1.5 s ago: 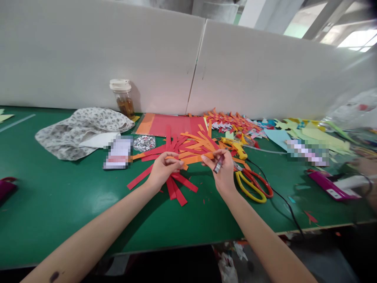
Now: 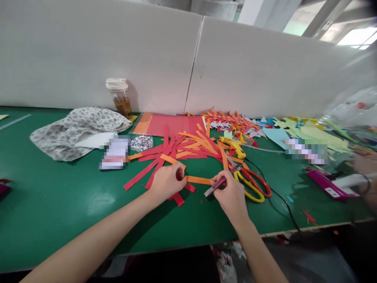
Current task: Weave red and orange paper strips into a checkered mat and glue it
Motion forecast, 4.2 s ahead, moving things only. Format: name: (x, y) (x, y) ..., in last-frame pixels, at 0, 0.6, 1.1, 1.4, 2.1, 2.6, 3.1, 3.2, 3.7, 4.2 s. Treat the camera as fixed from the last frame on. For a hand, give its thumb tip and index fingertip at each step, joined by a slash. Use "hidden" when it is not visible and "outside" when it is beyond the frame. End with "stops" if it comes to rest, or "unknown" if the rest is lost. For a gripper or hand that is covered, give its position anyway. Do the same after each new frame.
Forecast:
pink craft knife: (216, 186) (220, 185) (222, 196) (219, 188) (215, 167) (212, 168) (211, 169) (212, 169) (213, 169) (216, 169)
left hand: (183, 179)/(182, 177) (192, 188)/(203, 189) (196, 196)/(202, 187) (195, 196)/(202, 184) (199, 196)/(203, 185) stops
right hand: (214, 182)/(218, 183) (217, 183)/(216, 186) (214, 187)/(217, 190) (211, 180)/(219, 187) (203, 162)/(197, 170) (196, 166)/(197, 173) (196, 166)/(197, 173) (195, 166)/(197, 174) (197, 166)/(199, 174) (199, 165)/(202, 174)

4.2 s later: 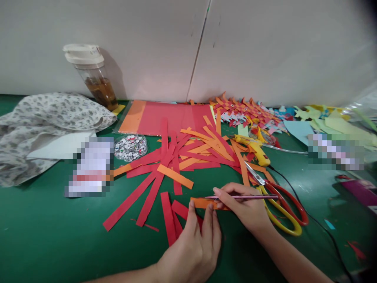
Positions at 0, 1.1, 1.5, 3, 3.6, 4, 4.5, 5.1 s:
pink craft knife: (240, 197) (240, 197) (241, 198) (249, 194) (235, 199) (233, 200) stops
right hand: (213, 189)/(218, 201) (214, 190)/(217, 200) (213, 190)/(218, 201) (222, 184)/(225, 195) (211, 196)/(216, 191) (212, 197)/(215, 195) stops

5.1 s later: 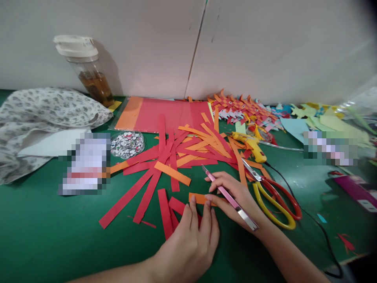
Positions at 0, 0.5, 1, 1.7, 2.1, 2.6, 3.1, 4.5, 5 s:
pink craft knife: (230, 198) (253, 208) (261, 204) (245, 199) (250, 199) (256, 199) (262, 201) (284, 198) (238, 195)
right hand: (210, 193)/(211, 193) (233, 199)/(236, 194) (229, 195)/(229, 191) (218, 194)/(224, 199) (223, 193)/(227, 200) (228, 195)/(232, 200) (233, 198)/(238, 201) (252, 195)/(261, 203) (211, 191)/(218, 197)

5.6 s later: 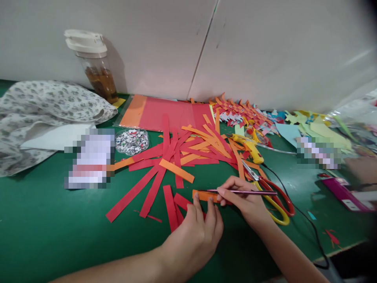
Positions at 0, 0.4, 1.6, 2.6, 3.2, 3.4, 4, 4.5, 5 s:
pink craft knife: (242, 192) (251, 194) (276, 198) (237, 192) (248, 194) (252, 195) (270, 195) (255, 195) (236, 192)
right hand: (217, 189)/(222, 194) (224, 191)/(229, 196) (247, 195)/(252, 200) (212, 188)/(217, 192) (223, 192)/(227, 195) (226, 191)/(230, 195) (240, 194)/(245, 198) (228, 191)/(232, 194) (212, 190)/(215, 193)

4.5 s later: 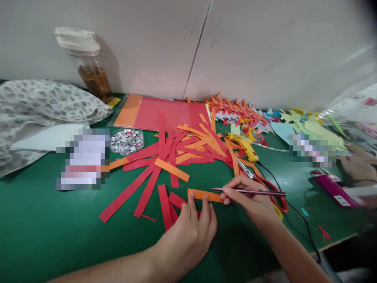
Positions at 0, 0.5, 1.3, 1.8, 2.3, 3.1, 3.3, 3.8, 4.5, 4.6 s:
pink craft knife: (248, 192) (230, 190) (260, 193) (252, 192) (247, 191) (235, 191) (231, 190) (237, 192) (249, 193) (249, 193)
right hand: (222, 189)/(226, 192) (206, 188)/(210, 191) (234, 191)/(238, 195) (229, 191)/(232, 194) (227, 189)/(231, 191) (211, 188)/(215, 192) (206, 187)/(212, 191) (213, 189)/(219, 194) (223, 193)/(229, 195) (224, 192)/(229, 195)

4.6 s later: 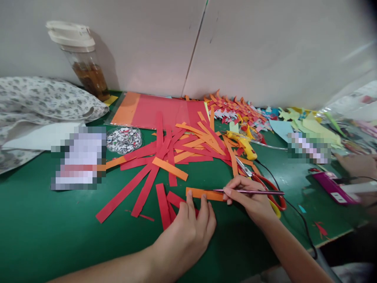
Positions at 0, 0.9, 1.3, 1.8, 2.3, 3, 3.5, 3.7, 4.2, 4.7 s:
pink craft knife: (247, 192) (262, 193) (265, 194) (266, 194) (266, 193) (266, 196) (244, 213) (252, 207) (242, 166) (221, 172)
orange paper strip: (206, 194) (206, 195) (205, 195) (206, 195) (206, 195) (206, 195) (205, 194) (206, 194) (197, 185) (191, 175)
left hand: (207, 226)/(212, 206) (207, 228)/(212, 207) (207, 228)/(212, 206) (207, 227)/(213, 206) (207, 228)/(212, 206) (207, 228)/(213, 207) (208, 229)/(212, 207) (212, 229)/(214, 207) (198, 173)/(194, 168) (193, 165)/(189, 171)
right hand: (222, 190)/(228, 193) (234, 192)/(241, 195) (237, 190)/(243, 196) (239, 191)/(246, 196) (239, 191)/(246, 195) (239, 194)/(245, 198) (221, 202)/(226, 200) (222, 197)/(235, 194) (212, 161)/(223, 155) (194, 164)/(205, 160)

